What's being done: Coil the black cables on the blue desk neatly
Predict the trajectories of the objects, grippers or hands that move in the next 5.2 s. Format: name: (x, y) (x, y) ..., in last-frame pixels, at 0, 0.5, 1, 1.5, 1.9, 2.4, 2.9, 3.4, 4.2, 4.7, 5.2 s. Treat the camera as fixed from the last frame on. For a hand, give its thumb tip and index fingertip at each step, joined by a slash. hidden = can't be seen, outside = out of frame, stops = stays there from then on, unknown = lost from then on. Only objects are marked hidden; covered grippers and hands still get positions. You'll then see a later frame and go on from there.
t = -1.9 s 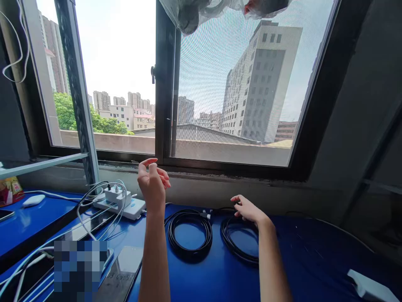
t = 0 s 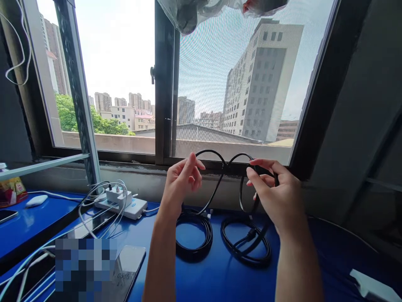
black HDMI cable: (229, 178) (216, 193) (219, 198) (223, 199) (219, 195) (218, 210) (226, 220) (237, 214) (245, 177) (250, 185) (242, 181)
left hand: (201, 150)/(203, 173) (177, 152)/(172, 155) (145, 156)/(155, 149) (167, 158)/(173, 152) (175, 144)/(191, 148) (196, 153)/(204, 152) (217, 164)/(222, 176) (229, 179)/(226, 171) (202, 154)/(197, 183) (228, 180)/(232, 211) (232, 185)/(249, 214)
right hand: (247, 166)/(249, 165) (259, 160)/(256, 150) (279, 162)/(278, 154) (246, 178)/(259, 158) (232, 185)/(243, 167) (198, 195)/(208, 163) (236, 178)/(229, 162) (245, 176)/(241, 167) (251, 164)/(251, 161) (262, 162)/(269, 200) (255, 169)/(270, 203)

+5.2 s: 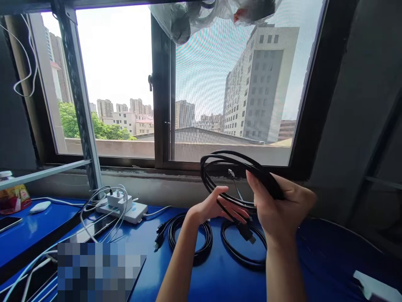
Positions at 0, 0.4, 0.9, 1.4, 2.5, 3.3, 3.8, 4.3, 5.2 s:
black HDMI cable: (237, 183) (231, 173) (218, 193) (218, 196) (221, 196) (215, 198) (214, 194) (212, 199) (204, 194)
left hand: (229, 187)/(246, 216) (214, 164)/(217, 175) (207, 169)/(206, 174) (200, 159)/(205, 181) (209, 161)/(215, 162) (215, 170)/(216, 170) (208, 173)/(202, 183) (209, 169)/(202, 184) (188, 178)/(190, 185)
right hand: (247, 171)/(262, 204) (245, 163)/(253, 191) (218, 175)/(224, 158) (228, 169)/(222, 164) (228, 167)/(227, 165) (220, 171)/(220, 165) (227, 164)/(225, 171) (239, 160)/(225, 164) (211, 172)/(211, 170)

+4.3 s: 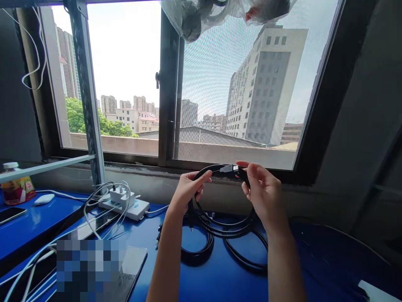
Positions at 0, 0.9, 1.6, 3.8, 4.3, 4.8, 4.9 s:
black HDMI cable: (223, 200) (213, 194) (218, 184) (194, 232) stops
left hand: (216, 169)/(208, 184) (193, 177)/(194, 184) (204, 183)/(205, 192) (186, 211)/(177, 210) (183, 188)/(185, 196) stops
right hand: (248, 161)/(232, 165) (218, 172)/(217, 171) (227, 169)/(223, 169) (206, 211)/(208, 210) unknown

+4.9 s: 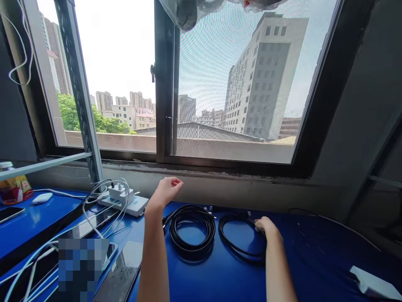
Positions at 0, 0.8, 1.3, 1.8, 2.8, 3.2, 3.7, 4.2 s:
black HDMI cable: (243, 237) (261, 206) (261, 196) (233, 187) (237, 175) (234, 165) (230, 183) (218, 178)
left hand: (183, 183)/(184, 189) (205, 179)/(204, 189) (269, 188)/(254, 205) (251, 166)/(254, 174) (176, 142)/(187, 143) (160, 148)/(174, 137) (150, 142)/(168, 152) (150, 142)/(154, 149)
right hand: (246, 218)/(250, 218) (252, 178)/(250, 173) (260, 154)/(251, 155) (246, 156)/(241, 150) (287, 153)/(267, 152) (320, 153)/(302, 150) (276, 156)/(308, 171) (286, 150)/(275, 159)

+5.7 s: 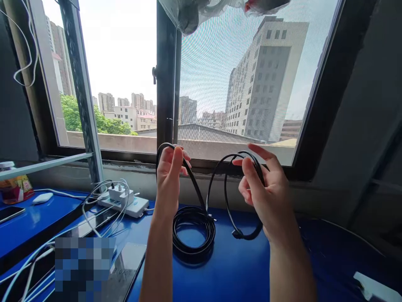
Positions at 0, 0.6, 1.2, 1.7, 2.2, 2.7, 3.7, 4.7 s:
black HDMI cable: (220, 188) (229, 199) (228, 180) (216, 195) (225, 194) (238, 177) (226, 177) (221, 187)
left hand: (183, 144)/(184, 155) (221, 167)/(207, 167) (205, 160)/(204, 175) (187, 159)/(185, 182) (198, 164)/(199, 182) unknown
right hand: (240, 158)/(242, 147) (228, 173)/(224, 154) (236, 168)/(249, 145) (215, 174)/(217, 168) (231, 162)/(235, 149) (243, 164)/(249, 150) (242, 158)/(240, 151) (225, 165)/(225, 160)

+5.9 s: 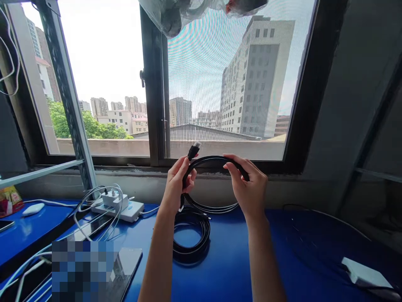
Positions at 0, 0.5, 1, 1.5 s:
black HDMI cable: (214, 182) (213, 184) (211, 188) (199, 207)
left hand: (192, 155)/(194, 156) (193, 162)/(203, 159) (204, 165)/(199, 183) (196, 176)/(192, 192)
right hand: (226, 160)/(220, 158) (227, 160)/(220, 159) (219, 162)/(213, 159) (194, 179)/(190, 175)

